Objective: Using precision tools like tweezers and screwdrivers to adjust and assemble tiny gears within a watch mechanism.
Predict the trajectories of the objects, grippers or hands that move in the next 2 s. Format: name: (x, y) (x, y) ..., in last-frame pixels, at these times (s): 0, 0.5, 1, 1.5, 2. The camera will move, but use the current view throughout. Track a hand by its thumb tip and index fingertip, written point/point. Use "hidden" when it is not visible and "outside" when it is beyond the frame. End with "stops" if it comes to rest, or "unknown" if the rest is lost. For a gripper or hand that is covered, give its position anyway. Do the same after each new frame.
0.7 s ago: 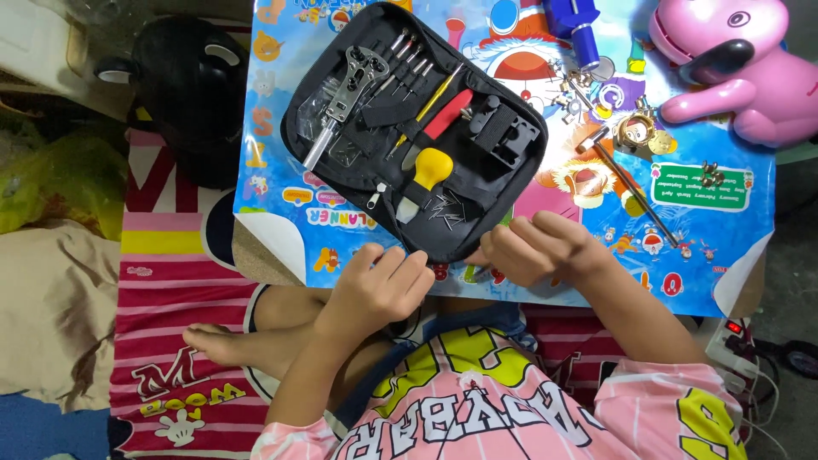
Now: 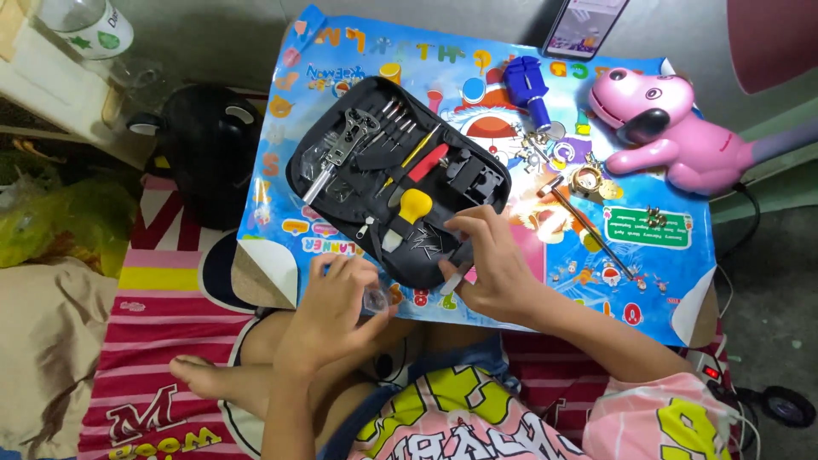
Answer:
small clear plastic container: (373, 302) (366, 276) (368, 278) (370, 278) (378, 276)
metal tweezers: (451, 282) (427, 292) (400, 303) (394, 300) (405, 306)
left hand: (398, 307)/(374, 285) (385, 273)/(367, 251) (385, 277)/(372, 253) (390, 292)/(370, 255) (389, 296)/(372, 252)
right hand: (443, 258)/(446, 225) (410, 276)/(396, 269) (397, 292)/(365, 275) (388, 278)/(374, 276) (389, 280)/(371, 287)

